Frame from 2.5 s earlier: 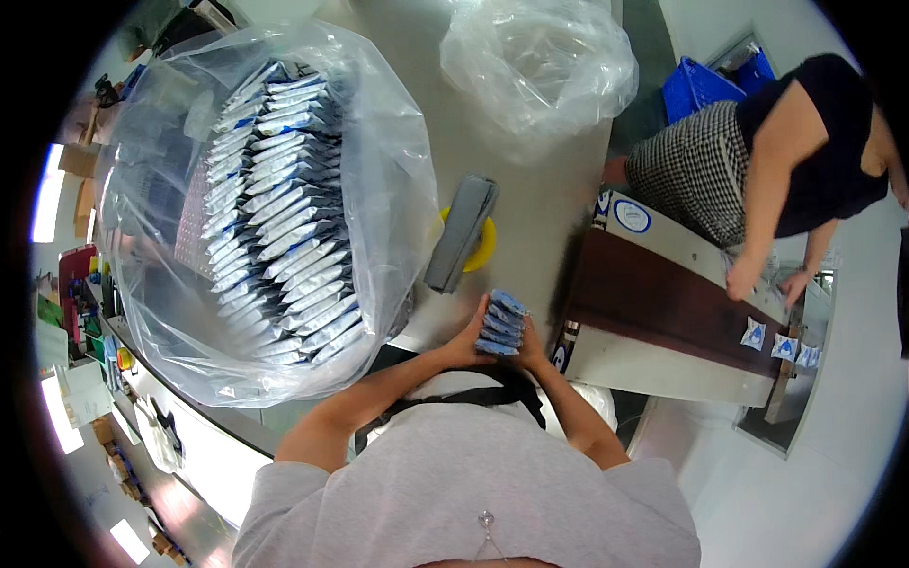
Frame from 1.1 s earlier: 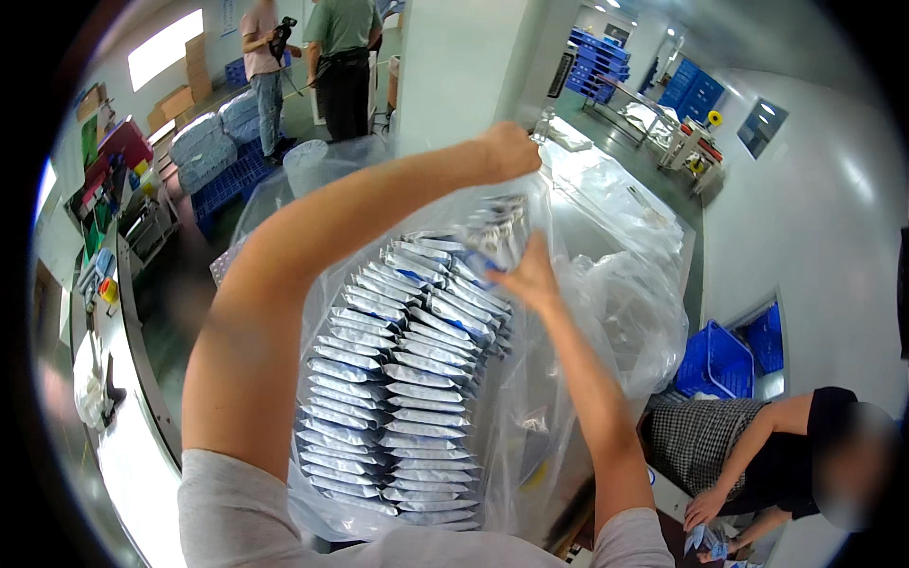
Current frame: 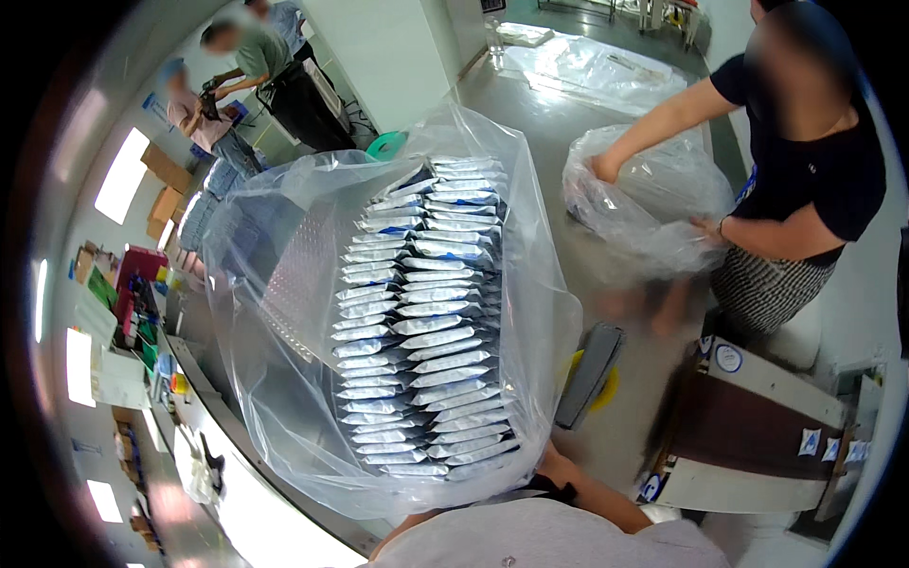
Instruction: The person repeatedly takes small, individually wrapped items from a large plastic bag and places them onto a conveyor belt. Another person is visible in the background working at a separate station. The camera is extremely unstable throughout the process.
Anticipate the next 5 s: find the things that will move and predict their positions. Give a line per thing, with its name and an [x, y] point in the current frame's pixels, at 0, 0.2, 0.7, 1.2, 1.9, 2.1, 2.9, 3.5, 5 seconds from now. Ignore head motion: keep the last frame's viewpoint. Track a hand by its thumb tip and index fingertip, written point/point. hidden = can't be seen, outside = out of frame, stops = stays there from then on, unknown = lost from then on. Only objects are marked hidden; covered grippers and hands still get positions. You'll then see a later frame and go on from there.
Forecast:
large clear bag full of packets: [398, 315] [392, 319] [386, 279] [382, 197] [398, 172] stops
empty clear plastic bag: hidden hidden hidden hidden hidden hidden [316, 567] [369, 449] [457, 337]
left hand: [429, 451]/[439, 448] [425, 437]/[436, 433] [398, 371]/[414, 363] [306, 287]/[334, 269] [370, 504]/[371, 501] [364, 557]/[359, 557] [354, 567]/outside [389, 350]/[400, 343] [476, 352]/[462, 331]
right hand: [542, 427]/[524, 430] [537, 421]/[517, 426] [490, 363]/[469, 368] [423, 270]/[405, 276] [500, 460]/[479, 432] [510, 449]/[482, 423] [500, 440]/[476, 417] [436, 376]/[442, 356] [500, 439]/[485, 410]

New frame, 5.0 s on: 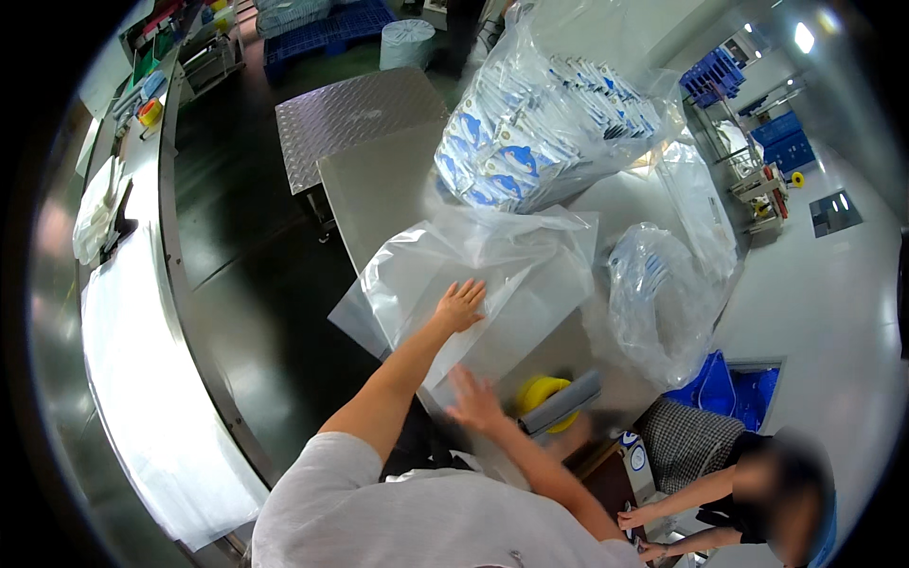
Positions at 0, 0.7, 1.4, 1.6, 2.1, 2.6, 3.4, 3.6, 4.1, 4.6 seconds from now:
empty clear plastic bag: [476, 291] [489, 282] [488, 291] [492, 298] [492, 300] [473, 374] [465, 377] [457, 375] [452, 378] [446, 362]
left hand: [483, 317]/[483, 289] [406, 397]/[415, 369] [421, 399]/[422, 400] [420, 377]/[420, 385] [402, 370]/[391, 381] [341, 409]/[287, 383] [318, 344]/[313, 325] [280, 331]/[278, 311] [214, 298]/[217, 285] [265, 322]/[260, 301]
right hand: [454, 408]/[459, 373] [471, 380]/[477, 365] [436, 393]/[448, 391] [421, 412]/[434, 409] [521, 312]/[518, 315] [634, 310]/[613, 329] [565, 393]/[574, 385] [555, 390]/[565, 379] [583, 409]/[596, 400] [573, 396]/[589, 374]

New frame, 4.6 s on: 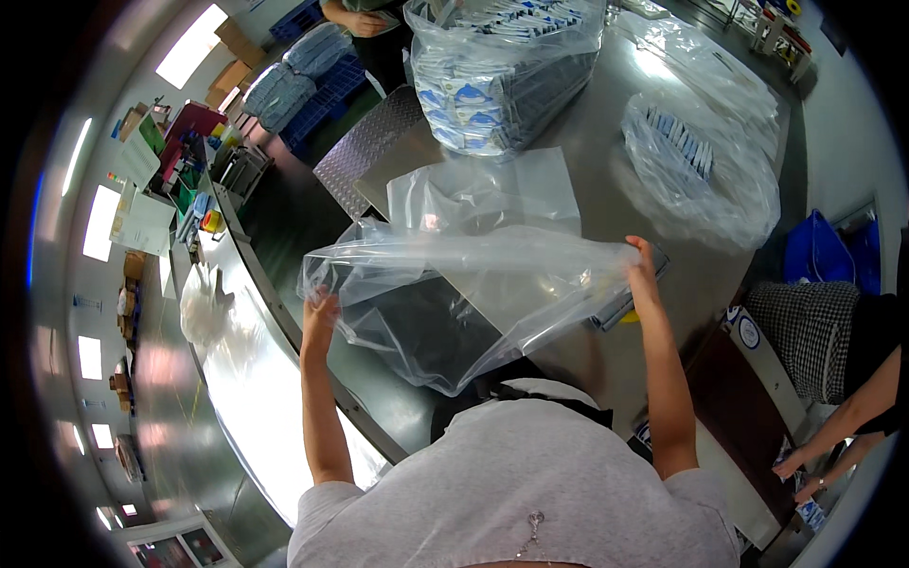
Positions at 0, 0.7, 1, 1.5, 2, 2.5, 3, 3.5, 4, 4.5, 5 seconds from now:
empty clear plastic bag: [476, 270] [482, 277] [472, 289] [480, 288] [490, 284] [483, 284] [475, 259] [522, 268] [488, 269] [473, 217] [508, 236]
left hand: [333, 296]/[328, 286] [320, 334]/[322, 331] [326, 332]/[333, 333] [366, 319]/[366, 325] [338, 327]/[338, 328] [368, 323]/[369, 324] [311, 305]/[314, 305] [354, 286]/[359, 281] [326, 294]/[330, 292] [342, 163]/[348, 162] [359, 234]/[368, 232]
right hand: [619, 266]/[626, 239] [651, 246]/[654, 239] [613, 266]/[628, 240] [599, 275]/[613, 247] [647, 262]/[657, 251] [599, 278]/[605, 269] [646, 221]/[656, 209] [677, 218]/[676, 217] [647, 221]/[654, 218] [620, 124]/[630, 111] [673, 238]/[676, 224]

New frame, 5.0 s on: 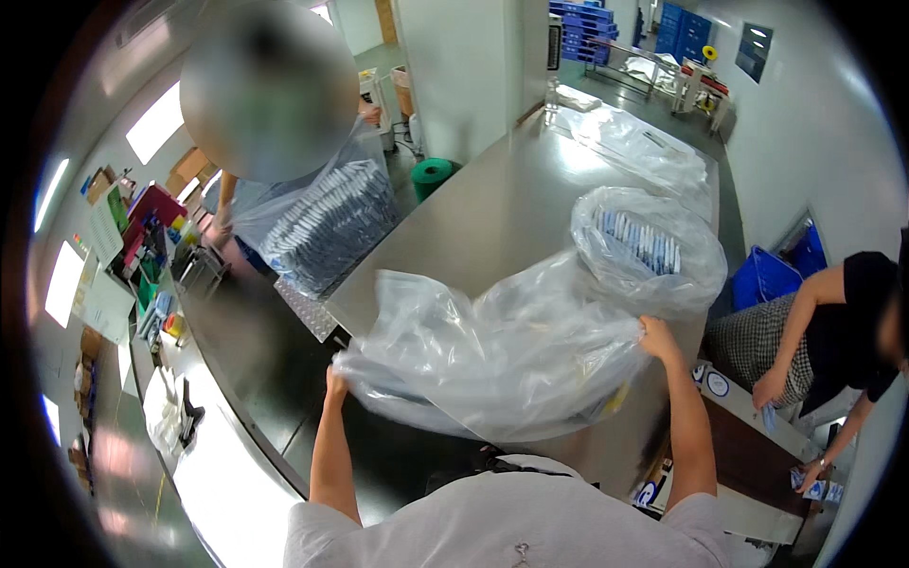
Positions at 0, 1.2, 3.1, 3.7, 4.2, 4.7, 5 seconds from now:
empty clear plastic bag: [490, 355] [488, 358] [526, 371] [530, 327] [485, 333] [486, 355] [485, 345]
left hand: [342, 358]/[350, 355] [353, 393]/[354, 388] [306, 289]/[307, 293] [519, 414]/[534, 392] [476, 425]/[477, 416] [475, 413]/[468, 392] [482, 348]/[477, 336]
right hand: [638, 330]/[638, 317] [619, 344]/[626, 330] [739, 388]/[705, 338] [591, 386]/[574, 367] [560, 406]/[535, 395] [550, 446]/[546, 429] [508, 357]/[508, 343]

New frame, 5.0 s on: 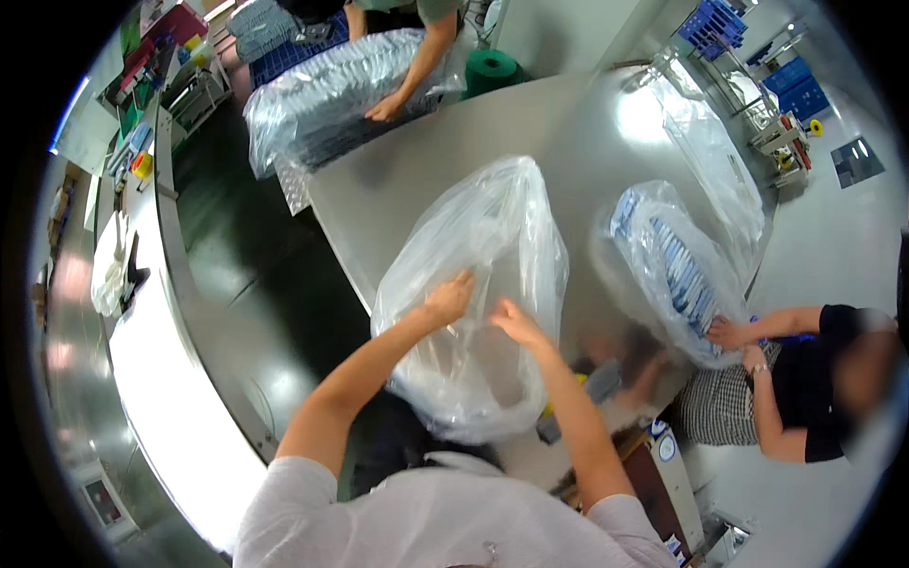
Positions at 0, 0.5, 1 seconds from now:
empty clear plastic bag: [473, 298] [476, 287] [497, 289]
left hand: [468, 301]/[468, 284] [458, 233]/[449, 204] [474, 409]/[488, 384]
right hand: [492, 326]/[498, 306] [543, 250]/[565, 253] [527, 245]/[545, 225]

